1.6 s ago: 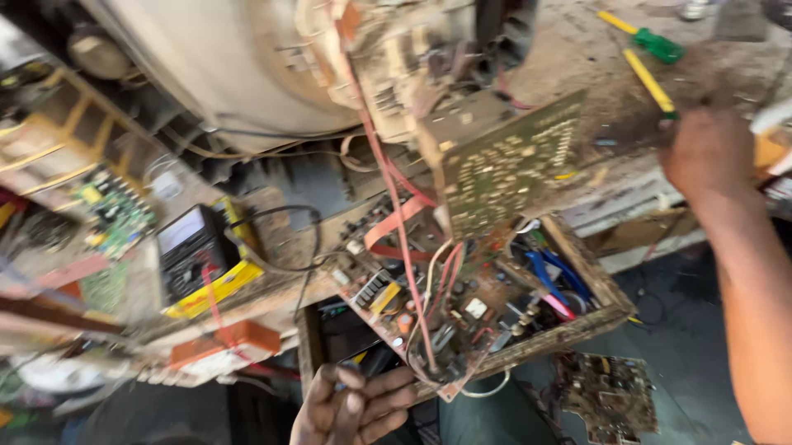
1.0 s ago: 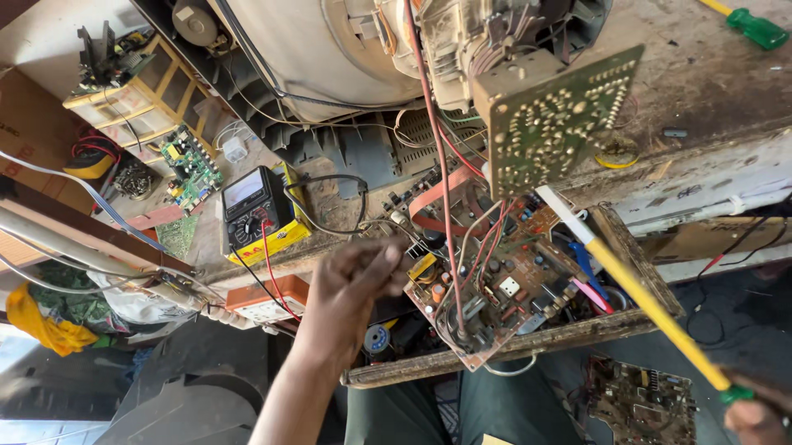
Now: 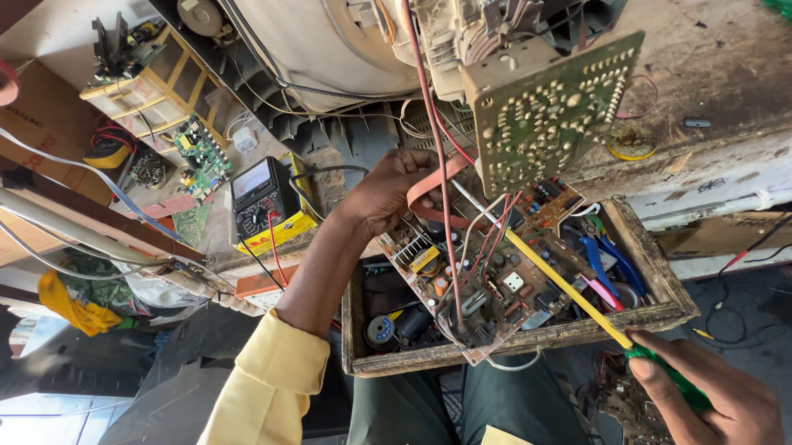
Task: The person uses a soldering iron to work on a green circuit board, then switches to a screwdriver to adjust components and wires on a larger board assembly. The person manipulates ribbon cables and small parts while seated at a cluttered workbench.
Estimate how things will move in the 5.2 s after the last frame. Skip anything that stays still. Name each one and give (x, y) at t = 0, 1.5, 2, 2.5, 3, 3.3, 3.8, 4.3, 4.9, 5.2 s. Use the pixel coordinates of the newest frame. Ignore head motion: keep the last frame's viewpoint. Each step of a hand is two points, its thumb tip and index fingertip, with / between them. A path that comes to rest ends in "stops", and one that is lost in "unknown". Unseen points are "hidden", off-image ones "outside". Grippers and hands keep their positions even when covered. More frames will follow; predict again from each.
long screwdriver with yellow shaft and green handle: (582, 303) (592, 286) (593, 287) (586, 287) (578, 282) (578, 283) (577, 282) (575, 281) stops
left hand: (448, 170)/(456, 169) (439, 154)/(435, 164) (440, 157)/(449, 154) (446, 157)/(453, 153) (446, 156)/(454, 160) (447, 158)/(454, 157) (440, 167)/(446, 161) (438, 158)/(434, 162) (439, 159)/(441, 163) (438, 159)/(441, 163)
right hand: (638, 363)/(642, 330) (652, 352)/(654, 313) (653, 348)/(651, 310) (645, 347)/(638, 307) (631, 341)/(627, 305) (631, 340)/(627, 304) (632, 341)/(627, 303) (621, 336)/(622, 300) (614, 331)/(617, 294) (611, 333)/(614, 294)

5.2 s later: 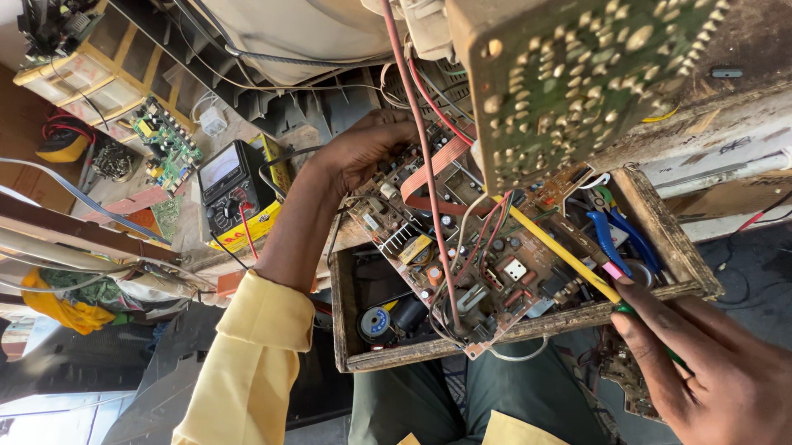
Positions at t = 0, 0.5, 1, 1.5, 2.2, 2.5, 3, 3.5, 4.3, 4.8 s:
right hand: (622, 322)/(625, 278) (622, 330)/(629, 285) (628, 346)/(632, 301) (623, 330)/(628, 292) (633, 350)/(629, 306) (644, 351)/(628, 311) (637, 342)/(616, 306) (632, 318)/(630, 292) (631, 324)/(619, 287) (616, 324)/(613, 276)

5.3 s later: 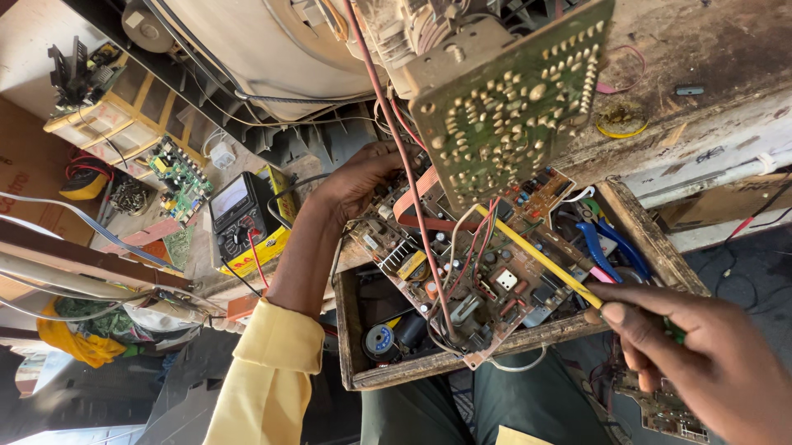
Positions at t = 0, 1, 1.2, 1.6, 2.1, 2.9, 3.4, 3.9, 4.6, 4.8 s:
left hand: (415, 157)/(425, 154) (414, 162)/(422, 157) (414, 164)/(425, 156) (414, 163)/(428, 153) (414, 170)/(421, 157) (414, 167)/(419, 153) (406, 157)/(411, 150) (411, 165)/(418, 154) (384, 173)/(397, 153) (380, 163)/(390, 152)
right hand: (620, 322)/(602, 300) (601, 316)/(597, 285) (612, 308)/(598, 286) (605, 318)/(599, 287) (605, 319)/(590, 279) (612, 297)/(589, 285) (606, 313)/(585, 278) (600, 319)/(584, 275) (606, 322)/(597, 284) (603, 311)/(598, 280)

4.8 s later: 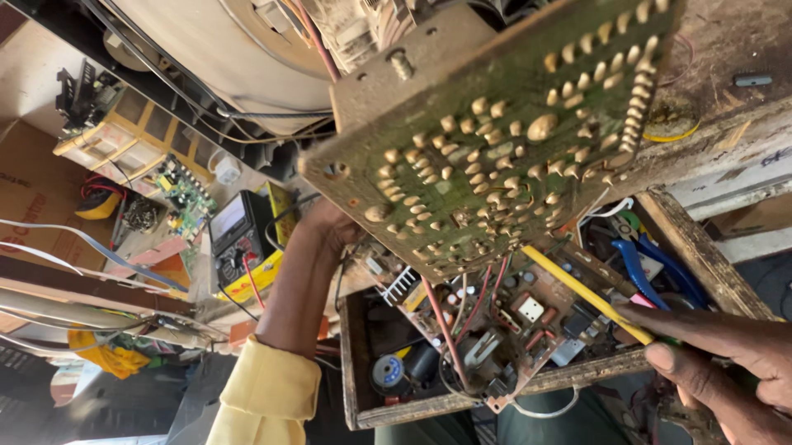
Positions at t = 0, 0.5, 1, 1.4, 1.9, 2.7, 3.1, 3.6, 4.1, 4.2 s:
long screwdriver with yellow shaft and green handle: (600, 304) (591, 300) (588, 302) (594, 303) (595, 302) (595, 303) (595, 302) (590, 295) stops
left hand: (381, 181)/(393, 168) (382, 187)/(393, 177) (379, 184)/(390, 180) (385, 179)/(396, 172) (395, 165)/(401, 149) (392, 180)/(402, 174) (395, 175)/(405, 168) (393, 169)/(406, 160) (396, 176)/(406, 162) (394, 182)/(402, 165)
right hand: (639, 350)/(632, 311) (640, 367)/(617, 319) (634, 370)/(614, 321) (641, 368)/(621, 323) (637, 367)/(619, 319) (641, 368)/(621, 323) (639, 366)/(619, 321) (640, 362)/(614, 317) (658, 369)/(621, 330) (653, 377)/(619, 328)

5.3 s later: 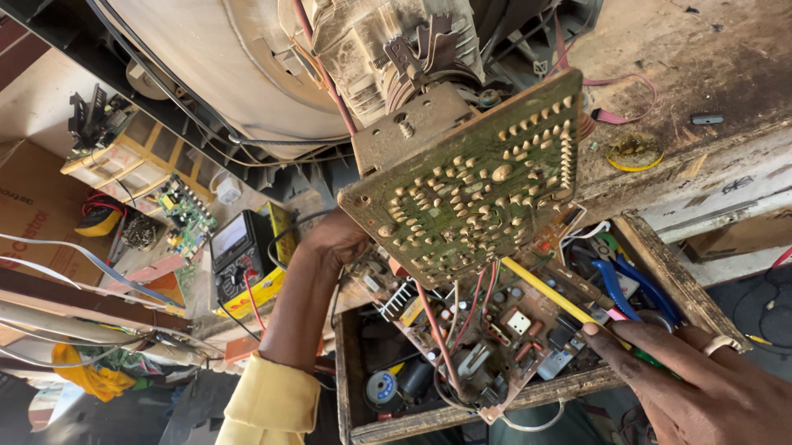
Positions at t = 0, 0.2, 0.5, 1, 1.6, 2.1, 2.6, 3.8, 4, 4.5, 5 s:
long screwdriver with yellow shaft and green handle: (572, 309) (571, 309) (573, 312) (578, 315) (575, 319) (579, 312) (581, 313) (581, 316) (582, 316) (597, 321) (602, 327)
left hand: (389, 214)/(392, 208) (388, 215)/(390, 209) (387, 216)/(388, 206) (384, 214)/(384, 211) (388, 217)/(390, 203) (398, 210)/(398, 178) (393, 200)/(398, 182) (396, 202)/(401, 182) (395, 199)/(400, 183) (404, 203)/(409, 190) (410, 213)/(409, 203)
right hand: (638, 389)/(601, 341) (621, 378)/(600, 333) (621, 367)/(605, 320) (637, 343)/(614, 336) (609, 371)/(605, 327) (639, 338)/(619, 322) (632, 357)/(616, 320) (629, 358)/(613, 322) (630, 360)/(615, 323) (661, 372)/(641, 339) (677, 405)/(653, 367)

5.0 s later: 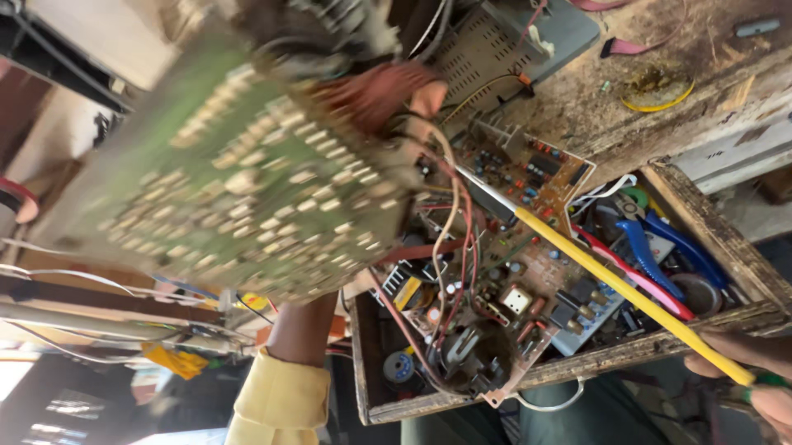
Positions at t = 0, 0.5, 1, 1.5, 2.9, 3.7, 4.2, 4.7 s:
long screwdriver with yellow shaft and green handle: (631, 294) (628, 308) (615, 319) (614, 318) (629, 295) (637, 295) (626, 300) (662, 287)
left hand: (393, 191)/(393, 180) (399, 190)/(394, 187) (396, 195)/(390, 193) (398, 195)/(396, 189) (329, 181)/(352, 150) (325, 194)/(349, 162) (353, 178)/(374, 172) (371, 177)/(382, 182)
right hand: (725, 381)/(695, 338) (728, 404)/(694, 358) (725, 407)/(689, 361) (730, 404)/(689, 358) (726, 363)/(694, 311) (728, 367)/(695, 310) (711, 370)/(676, 304) (774, 365)/(710, 303)

